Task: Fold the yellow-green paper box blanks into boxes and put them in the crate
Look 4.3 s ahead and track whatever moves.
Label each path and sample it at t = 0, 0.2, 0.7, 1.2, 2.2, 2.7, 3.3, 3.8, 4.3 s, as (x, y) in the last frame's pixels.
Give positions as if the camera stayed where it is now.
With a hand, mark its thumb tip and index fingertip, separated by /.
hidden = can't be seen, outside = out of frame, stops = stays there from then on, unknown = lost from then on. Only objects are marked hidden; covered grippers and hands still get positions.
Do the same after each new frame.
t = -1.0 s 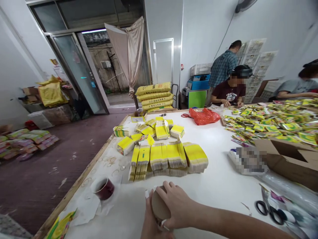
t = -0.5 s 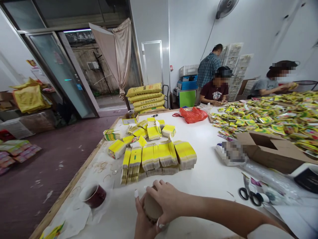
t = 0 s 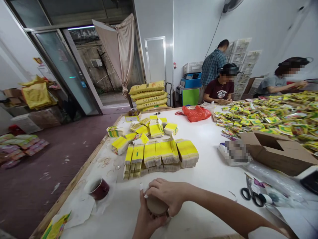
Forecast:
clear plastic snack jar: (156, 210) (155, 210) (159, 211) (156, 205) (162, 204) stops
round tan jar lid: (157, 202) (156, 202) (159, 205) (158, 199) (181, 175) (184, 174) (183, 176) stops
left hand: (164, 214)/(141, 189) (165, 214)/(142, 188) (168, 222)/(144, 186) (167, 222)/(145, 183) (167, 216)/(168, 214) unknown
right hand: (169, 217)/(146, 198) (163, 219)/(147, 186) (172, 218)/(150, 198) (162, 221)/(149, 188) (180, 182)/(177, 167) (182, 180)/(180, 167) (182, 181)/(179, 168) stops

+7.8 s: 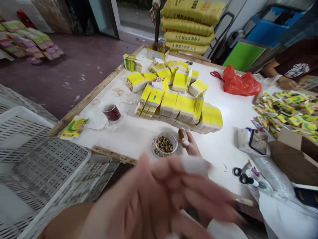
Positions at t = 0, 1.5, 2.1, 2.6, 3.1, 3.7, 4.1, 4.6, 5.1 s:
clear plastic snack jar: (165, 145) hidden (158, 148) (163, 147) (163, 145) (225, 146) (237, 128) stops
round tan jar lid: (182, 137) (168, 144) (162, 144) (164, 140) (164, 140) (232, 138) (250, 120) stops
right hand: (182, 139)/(182, 131) (162, 154)/(170, 135) (163, 151)/(157, 139) (157, 146)/(166, 131) (159, 153)/(163, 131) (223, 144)/(234, 131) (239, 120)/(252, 115) (202, 108)/(210, 99) (156, 99)/(163, 91)

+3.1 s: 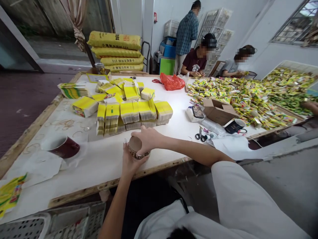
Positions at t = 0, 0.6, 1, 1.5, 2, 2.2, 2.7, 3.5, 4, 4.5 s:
clear plastic snack jar: (138, 149) (183, 125) (183, 110) (184, 109) (184, 109) (184, 109) (184, 109) hidden hidden hidden
round tan jar lid: (136, 143) (183, 117) (185, 101) (186, 103) (186, 103) (186, 103) (186, 103) hidden hidden hidden
empty white plastic crate: (22, 229) (22, 229) (22, 229) (22, 229) (22, 229) (22, 229) (22, 229) outside outside outside
left hand: (147, 155)/(126, 139) (139, 150)/(127, 144) (137, 150)/(127, 146) (136, 152)/(132, 150) (136, 152)/(134, 150) (138, 153)/(136, 150) (135, 156)/(136, 152) outside outside outside
right hand: (137, 155)/(132, 136) (180, 123)/(182, 112) (181, 104)/(185, 98) (154, 105)/(157, 97) (113, 112)/(117, 103) (95, 115)/(109, 106) (92, 117)/(109, 107) (92, 115)/(112, 105) (94, 119)/(112, 105) (98, 119)/(110, 107)

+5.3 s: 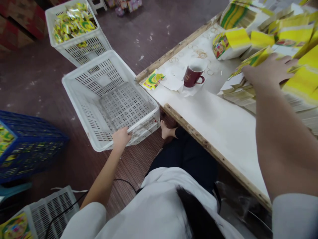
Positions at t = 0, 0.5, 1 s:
empty white plastic crate: (111, 100) (110, 106) (115, 113)
left hand: (130, 131)/(127, 132) (137, 134)/(135, 134) (136, 144)/(136, 144)
right hand: (243, 59)/(276, 55) (242, 60)/(276, 55) (238, 64)/(275, 56)

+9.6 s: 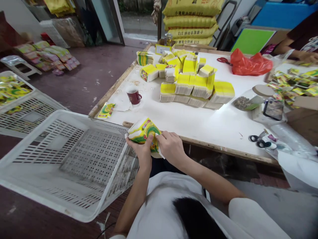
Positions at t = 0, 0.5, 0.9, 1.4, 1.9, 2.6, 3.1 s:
stack of yellow-green box blanks: (146, 136) (146, 136) (150, 138) (156, 140) (154, 140) (155, 141) hidden
right hand: (159, 138)/(158, 140) (159, 137)/(159, 138) (165, 143)/(165, 142) (169, 141)/(175, 144) (166, 151)/(171, 148) (168, 147)/(169, 146) (182, 129)/(180, 134)

